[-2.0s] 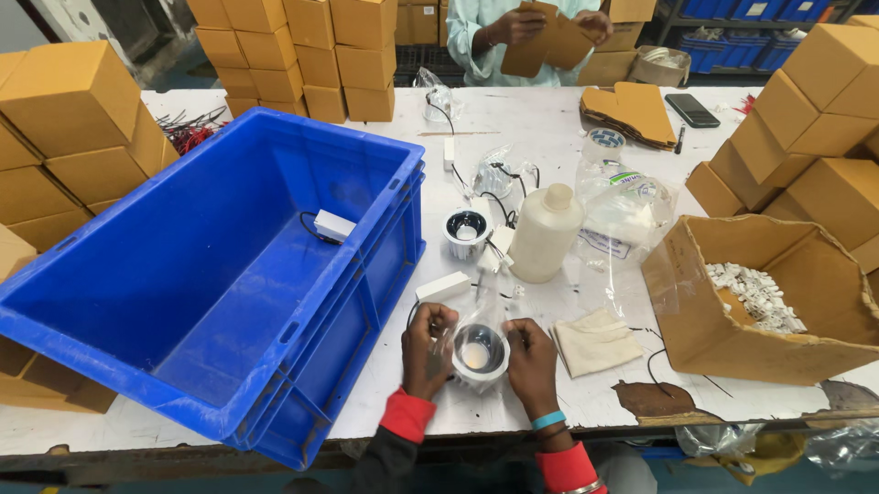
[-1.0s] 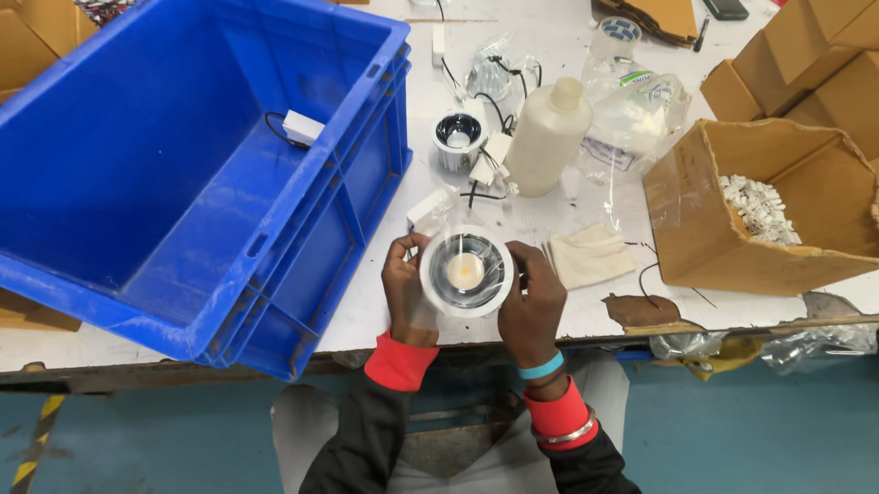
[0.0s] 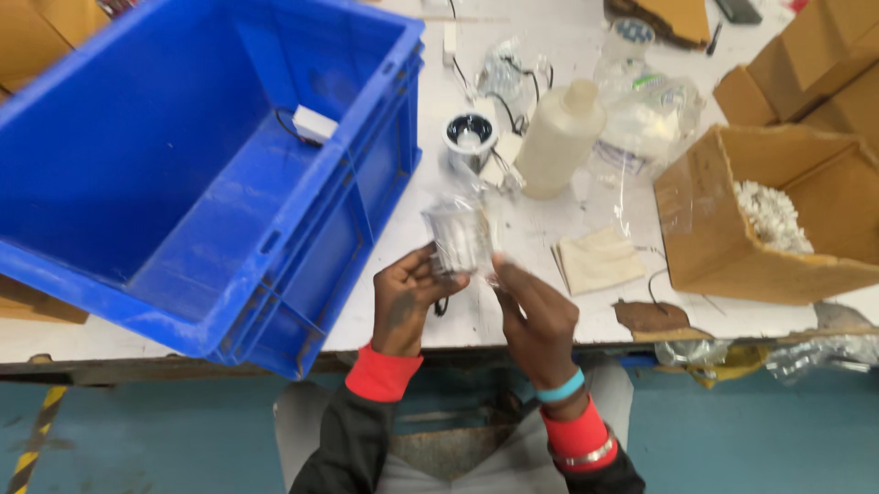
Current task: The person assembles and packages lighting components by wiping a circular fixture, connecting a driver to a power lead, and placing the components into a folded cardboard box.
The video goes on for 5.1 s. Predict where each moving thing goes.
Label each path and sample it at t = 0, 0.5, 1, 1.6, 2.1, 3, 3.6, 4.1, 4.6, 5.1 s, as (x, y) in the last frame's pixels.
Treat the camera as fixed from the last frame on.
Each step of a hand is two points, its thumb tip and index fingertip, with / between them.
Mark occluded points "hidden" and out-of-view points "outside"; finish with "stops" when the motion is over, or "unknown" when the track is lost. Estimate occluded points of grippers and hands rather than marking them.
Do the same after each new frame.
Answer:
white round downlight with wired driver: (460, 239) (476, 252) (458, 222) (485, 127) (435, 98) (435, 98) (435, 98) (435, 98) (435, 98) hidden
white round downlight with wired driver: (470, 139) (470, 139) (470, 139) (470, 139) (470, 139) hidden hidden (467, 164) (477, 266) (492, 272)
translucent white plastic bottle: (559, 140) (559, 140) (559, 140) (559, 140) (559, 140) (559, 140) (559, 140) (559, 140) (564, 161) (479, 143)
small clear plastic bag: (459, 231) (479, 250) (455, 218) (485, 128) (435, 98) (435, 98) (435, 98) (435, 98) (435, 98) hidden
left hand: (464, 278)/(453, 243) (457, 236)/(457, 229) (440, 249)/(434, 227) (439, 277)/(438, 271) (427, 368)/(424, 344) (460, 287)/(456, 295) (460, 287)/(457, 295) (456, 287)/(446, 277) (497, 305)/(454, 254) (501, 312)/(470, 262)
right hand: (501, 282)/(501, 256) (528, 253)/(532, 244) (454, 245)/(487, 200) (491, 164)/(494, 112) (503, 278)/(506, 264) (439, 106)/(448, 92) (448, 96)/(463, 58) (467, 207)/(475, 139) (537, 167)/(602, 117) (503, 151)/(528, 92)

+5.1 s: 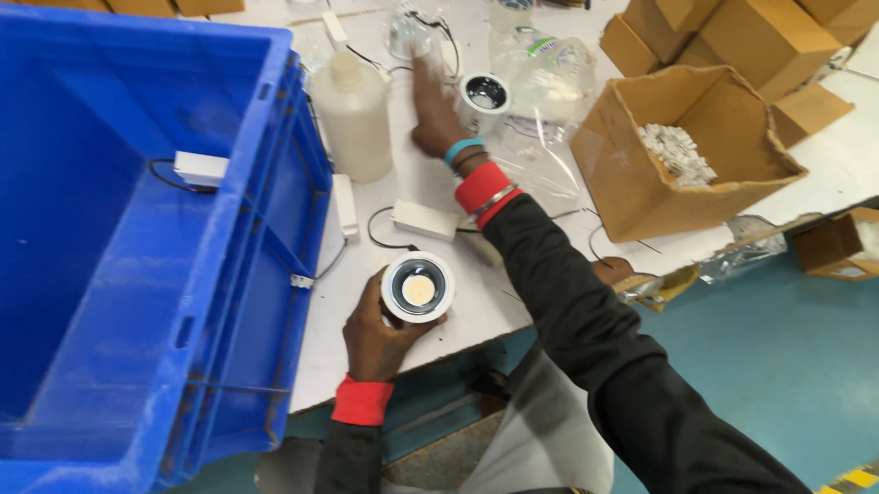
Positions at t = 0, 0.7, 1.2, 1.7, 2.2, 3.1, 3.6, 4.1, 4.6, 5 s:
white round downlight with wired driver: (418, 287) (427, 300) stops
off-white wiping cloth: (520, 214) (520, 214) (520, 214) (491, 206) (439, 152) stops
small clear plastic bag: (543, 162) (548, 145) (584, 171) (464, 366) (458, 388) (489, 391) (449, 431) (502, 437) (449, 365) (426, 324)
left hand: (442, 312)/(396, 265) (448, 326)/(405, 271) (431, 348)/(371, 291) (402, 395)/(412, 385) (440, 399)/(444, 384) (445, 410)/(433, 420) (399, 391)/(393, 375) (436, 401)/(445, 399) (404, 303)/(398, 299) (378, 271)/(384, 274)
right hand: (407, 127)/(417, 54) (501, 157)/(507, 143) (555, 220)/(574, 221) (483, 342)/(504, 310) (445, 429)/(450, 402) (524, 357)/(518, 355) (482, 444)/(483, 416) (540, 368)/(527, 385) (480, 280)/(475, 275) (450, 265)/(445, 273)

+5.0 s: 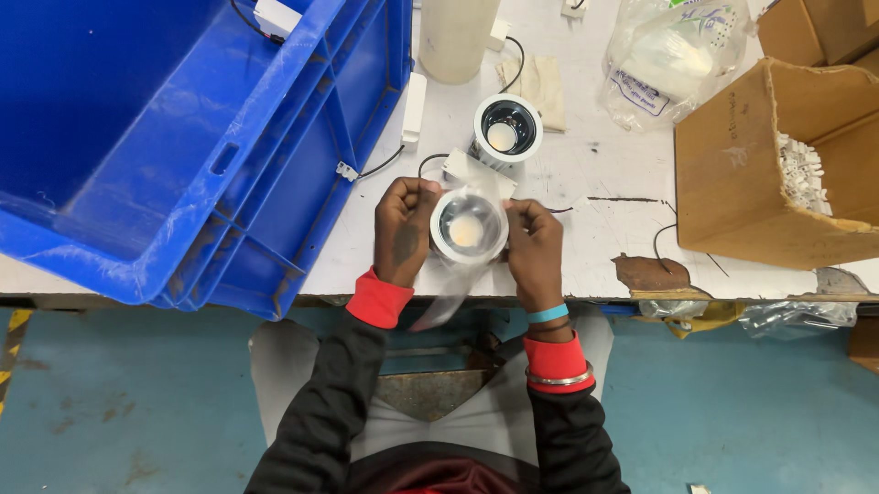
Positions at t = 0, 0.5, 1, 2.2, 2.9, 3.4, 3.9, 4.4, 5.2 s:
white round downlight with wired driver: (468, 226) (463, 257) (423, 300) outside outside stops
white round downlight with wired driver: (507, 129) (507, 129) (507, 129) (507, 129) (461, 243) (485, 234) (500, 233) (492, 225) (499, 219)
off-white wiping cloth: (533, 88) (533, 88) (533, 88) (533, 88) (533, 88) (623, 154) (470, 227) (606, 136) (520, 145)
small clear plastic bag: (464, 247) (459, 265) (428, 286) outside outside stops
left hand: (432, 184)/(436, 191) (432, 220)/(435, 219) (448, 234)/(454, 223) (427, 200)/(417, 204) (476, 285)/(459, 190) (493, 267)/(482, 200) (494, 255)/(489, 217) (507, 258)/(488, 193) (511, 253)/(496, 177)
right hand: (505, 204)/(496, 211) (495, 227)/(507, 218) (483, 351)/(510, 235) outside (479, 246)/(492, 199) (616, 185)/(621, 177) (475, 272)/(479, 240) (579, 208)/(591, 179) (667, 57)/(670, 62)

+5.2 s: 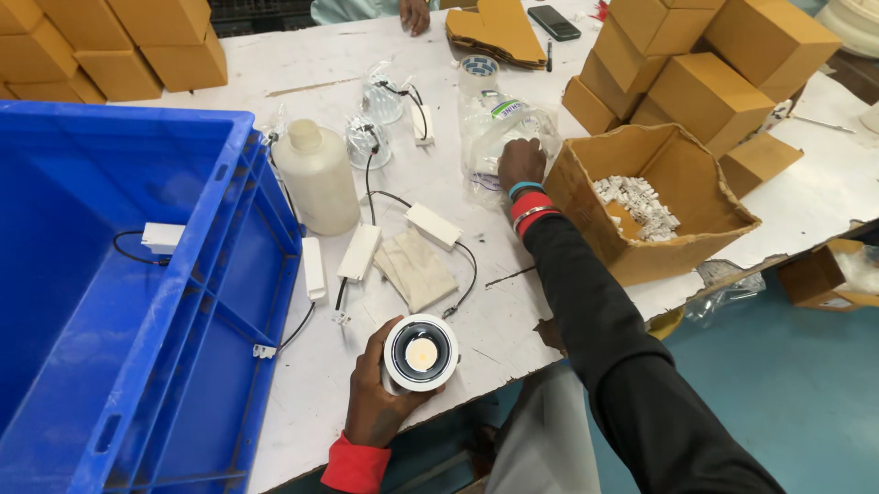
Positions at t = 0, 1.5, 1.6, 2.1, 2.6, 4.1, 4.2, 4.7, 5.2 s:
small clear plastic bag: (505, 167) (434, 455) (371, 466) (339, 478) (341, 454) (456, 469) (480, 476) (483, 405) (429, 330)
small clear plastic bag: hidden (486, 383) (526, 269) (502, 170) (495, 181) hidden hidden hidden hidden
left hand: (444, 381)/(402, 317) (375, 464)/(375, 453) (325, 473)/(322, 467) outside/(288, 481) outside/(307, 483) (382, 469)/(399, 462) (424, 472)/(443, 474) (401, 399)/(404, 400) (368, 331)/(371, 337)
right hand: (503, 153)/(508, 155) (508, 324)/(497, 325) (547, 263)/(538, 264) (506, 154)/(515, 130) (484, 155)/(494, 139) (492, 419)/(477, 426) (505, 414)/(488, 420) (480, 362)/(471, 349) (438, 327)/(436, 319)

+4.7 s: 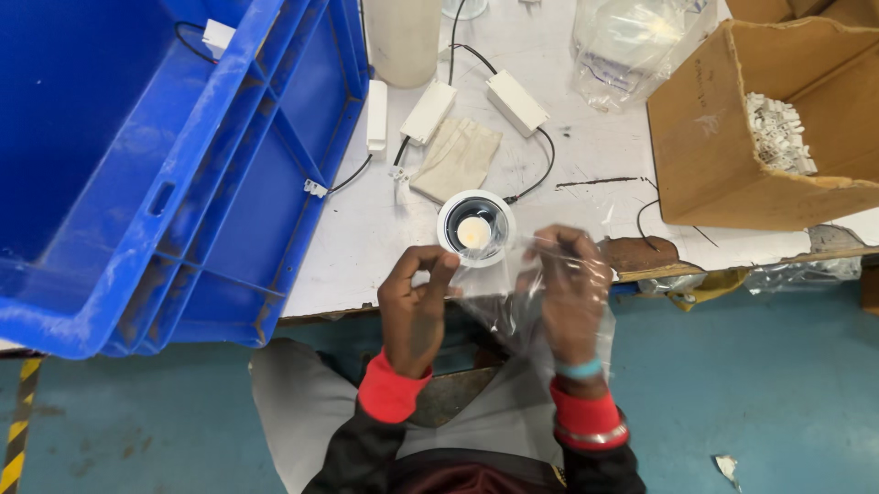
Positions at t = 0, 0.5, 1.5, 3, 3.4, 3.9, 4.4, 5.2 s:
white round downlight with wired driver: (475, 228) (467, 222) (497, 307) hidden hidden hidden hidden hidden
white round downlight with wired driver: hidden hidden hidden (265, 40) (302, 56) (33, 45) (365, 217) (441, 217)
small clear plastic bag: (529, 288) (490, 208) (497, 294) hidden hidden hidden hidden hidden
left hand: (449, 257)/(451, 261) (428, 191)/(429, 199) (459, 231)/(465, 227) (433, 213)/(425, 216) (406, 215)/(400, 215) (414, 210)/(417, 206) (293, 212)/(372, 135) (459, 256)/(441, 191)
right hand: (538, 248)/(532, 232) (499, 208)/(500, 199) (466, 332)/(529, 219) outside (282, 90)/(289, 58) outside (499, 95)/(480, 111) (569, 208)/(583, 205)

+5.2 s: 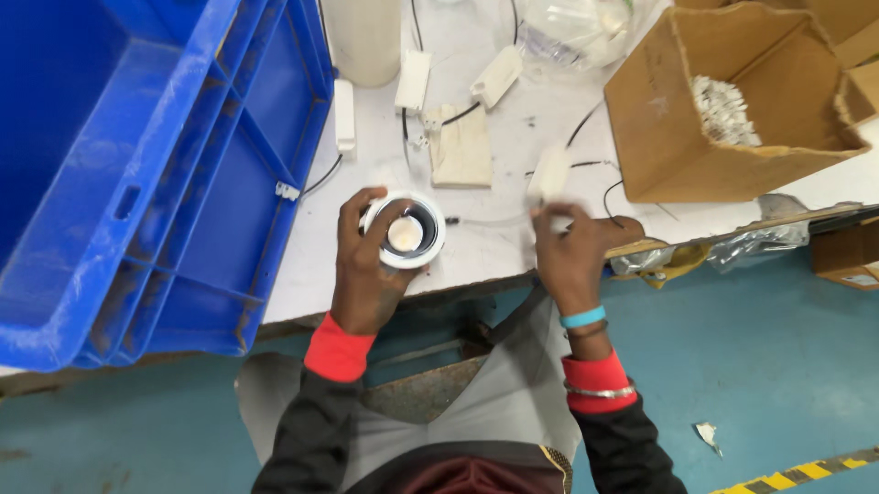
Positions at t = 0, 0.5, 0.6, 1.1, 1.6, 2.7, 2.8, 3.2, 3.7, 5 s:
white round downlight with wired driver: (405, 229) (402, 229) (407, 229) (410, 234) (414, 235) (348, 191) stops
off-white wiping cloth: (460, 144) (478, 96) (440, 137) (422, 227) (414, 233) (444, 78) stops
left hand: (429, 265)/(403, 202) (430, 257)/(380, 198) (432, 259)/(384, 204) (412, 241)/(386, 207) (402, 240)/(384, 207) (399, 248)/(367, 223) (458, 267)/(471, 237) (498, 229)/(507, 214) (500, 224)/(497, 215) (488, 215)/(488, 215)
right hand: (533, 206)/(546, 202) (470, 144)/(483, 140) (468, 179)/(468, 165) (371, 285)/(414, 229) (379, 269)/(403, 259) (541, 194)/(539, 167) (517, 232)/(512, 205) (514, 235)/(515, 223) (524, 213)/(510, 208) (623, 194)/(607, 201)

